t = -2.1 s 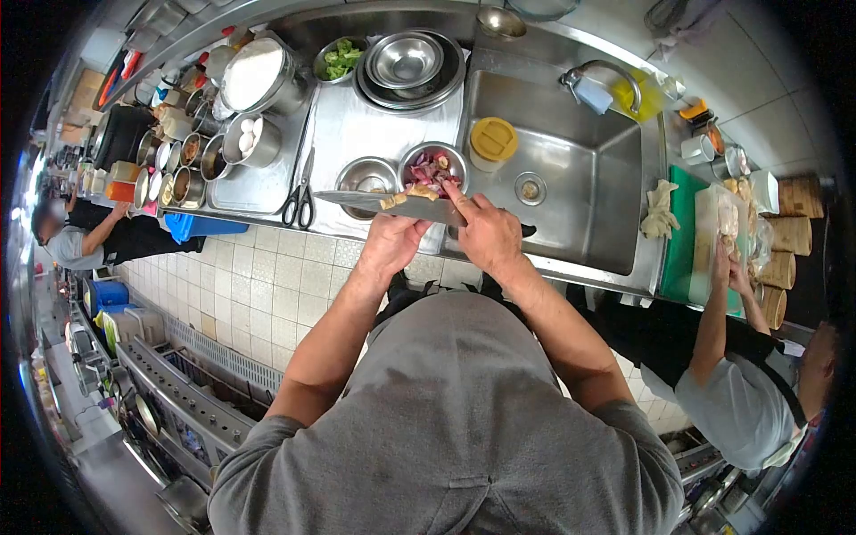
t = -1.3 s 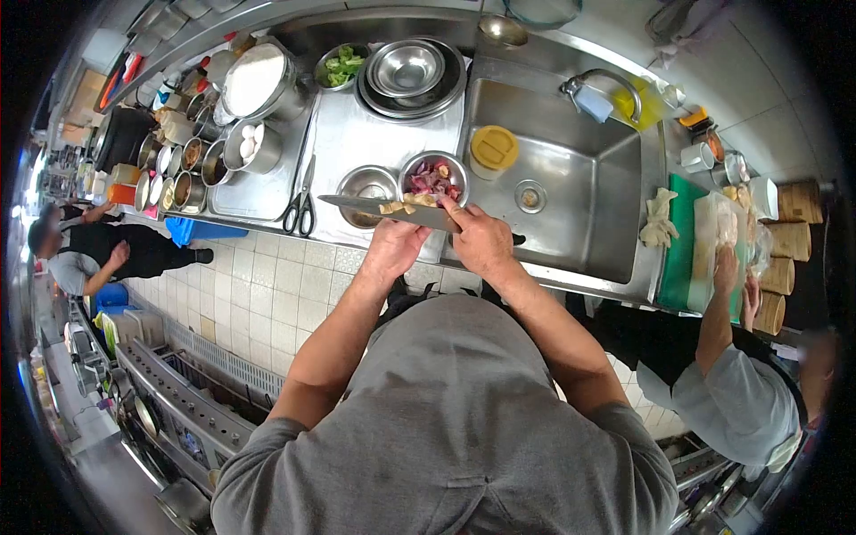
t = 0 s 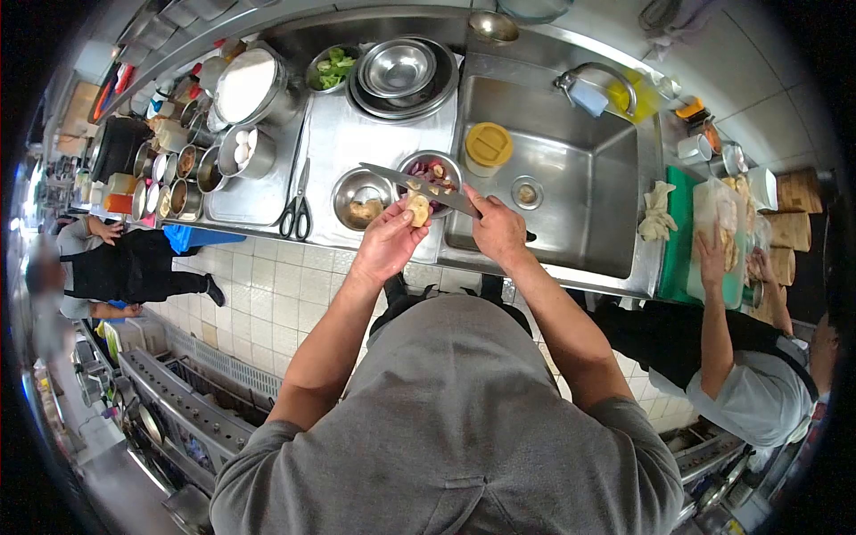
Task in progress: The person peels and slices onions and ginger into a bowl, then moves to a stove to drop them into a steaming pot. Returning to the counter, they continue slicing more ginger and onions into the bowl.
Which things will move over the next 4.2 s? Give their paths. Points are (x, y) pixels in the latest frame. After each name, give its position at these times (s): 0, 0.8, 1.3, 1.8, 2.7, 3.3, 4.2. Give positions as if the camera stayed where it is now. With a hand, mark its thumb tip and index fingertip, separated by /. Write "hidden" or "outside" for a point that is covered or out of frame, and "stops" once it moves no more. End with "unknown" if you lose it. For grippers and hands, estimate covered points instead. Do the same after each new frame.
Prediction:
large kitchen knife: (435, 193) (434, 210) (450, 192) (423, 219) (430, 208) (443, 178) (453, 173)
left hand: (408, 209)/(420, 195) (406, 213)/(412, 210) (418, 210)/(412, 189) (426, 220)/(419, 194) (426, 224)/(427, 204) (387, 160)/(381, 155) (391, 145)/(389, 142)
right hand: (477, 216)/(465, 182) (478, 224)/(460, 201) (492, 217)/(477, 194) (465, 228)/(451, 201) (470, 223)/(456, 196) (487, 215)/(477, 186) (491, 212)/(488, 184)

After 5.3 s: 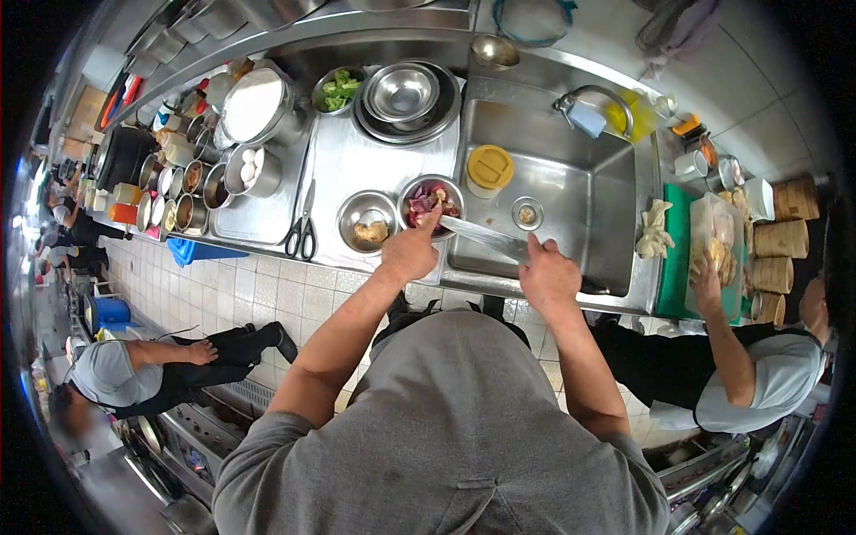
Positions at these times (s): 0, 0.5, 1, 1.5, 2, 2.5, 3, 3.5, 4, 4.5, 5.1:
large kitchen knife: (498, 242) (459, 234) (403, 248) (403, 248) (407, 232) (397, 238) (391, 224) (392, 219) (391, 205) (412, 194) (386, 219)
piece of ginger: hidden (416, 223) (423, 217) (427, 220) (435, 218) (426, 215) (421, 209) (416, 206) (408, 231) (400, 232) (391, 233)
left hand: (429, 247)/(439, 204) (412, 221)/(420, 202) (401, 224)/(418, 192) (412, 238)/(424, 194) (435, 248)/(431, 203) (419, 248)/(420, 195) (419, 235)/(418, 195) (405, 222)/(409, 189) (409, 229)/(418, 212) (391, 233)/(401, 210) (387, 229)/(386, 204)
right hand: (527, 266)/(536, 233) (494, 270)/(500, 236) (440, 279)/(444, 213) (442, 279)/(443, 223) (445, 270)/(450, 210) (442, 267)/(452, 197) (431, 256)/(435, 201) (432, 244)/(438, 186) (418, 228)/(416, 203) (431, 222)/(429, 193) (419, 239)/(429, 199)

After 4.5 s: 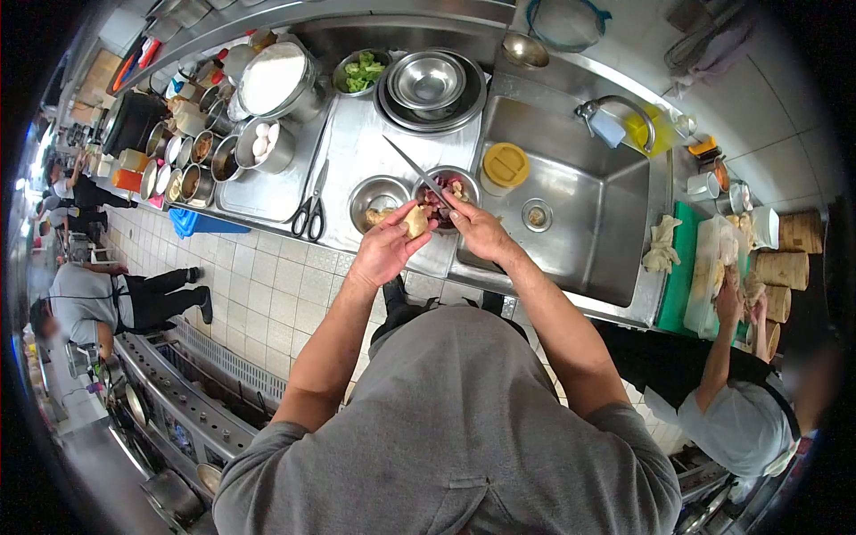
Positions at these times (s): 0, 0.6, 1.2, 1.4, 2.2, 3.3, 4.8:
large kitchen knife: (431, 183) (404, 207) (400, 229) (400, 229) (405, 225) (407, 204) (402, 215)
piece of ginger: (416, 221) (406, 221) (419, 209) (421, 209) (424, 205) (429, 219) (419, 203)
right hand: (448, 213)/(448, 184) (436, 229)/(449, 190) (431, 251)/(440, 196) (433, 252)/(439, 200) (438, 246)/(450, 190) (438, 232)/(442, 204) (435, 237)/(436, 191)

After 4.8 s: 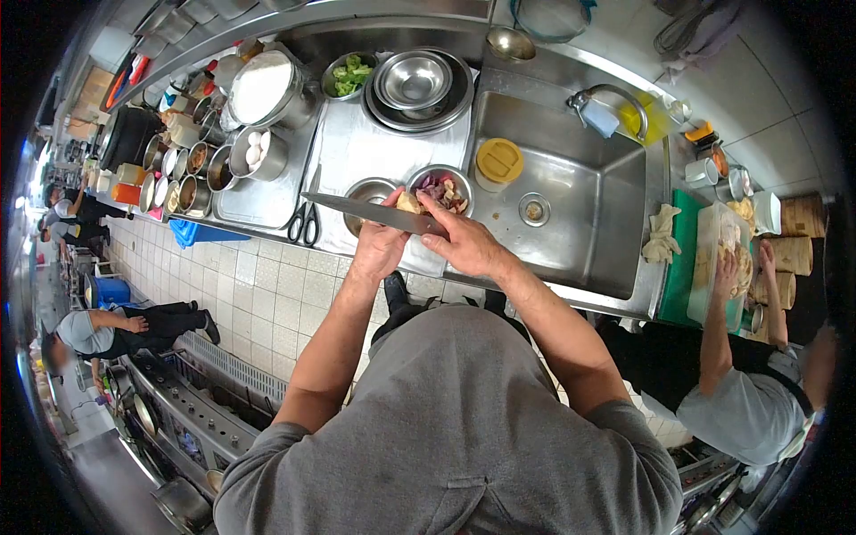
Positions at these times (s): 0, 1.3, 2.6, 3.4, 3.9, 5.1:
large kitchen knife: (391, 217) (394, 209) (515, 230) (403, 225) (407, 223) (401, 213)
piece of ginger: (408, 203) (416, 205) (416, 216) (419, 205) (428, 204) (426, 200)
left hand: (402, 215)/(402, 187) (412, 219)/(417, 189) (418, 225)/(423, 184) (405, 218)/(418, 183) (414, 221)/(426, 182) (422, 221)/(425, 186)
right hand: (424, 237)/(424, 191) (427, 231)/(425, 190) (539, 265)/(552, 218) (440, 252)/(446, 190) (442, 250)/(447, 193) (439, 239)/(444, 182)

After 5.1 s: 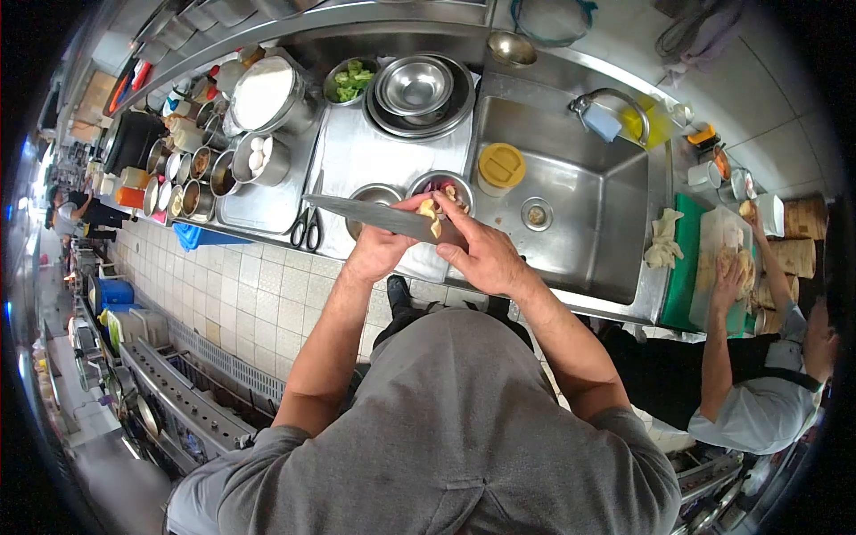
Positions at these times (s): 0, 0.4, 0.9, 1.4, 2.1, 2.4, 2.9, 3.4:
large kitchen knife: (401, 222) (409, 183) (407, 179) (384, 220) (387, 222) (388, 220) (392, 229) (392, 230)
piece of ginger: (427, 209) (428, 222) (400, 215) (400, 206) (404, 206) (407, 207) stops
left hand: (423, 229)/(425, 194) (423, 229)/(431, 199) (394, 215)/(397, 196) (398, 217)/(396, 195) (404, 219)/(402, 190) (407, 221)/(409, 192) (406, 225)/(409, 186) (408, 232)/(412, 193)
right hand: (439, 248)/(444, 190) (444, 216)/(443, 190) (432, 199)/(436, 187) (417, 238)/(419, 191) (422, 243)/(420, 197) (426, 245)/(424, 198) (428, 249)/(424, 199) (430, 251)/(422, 206)

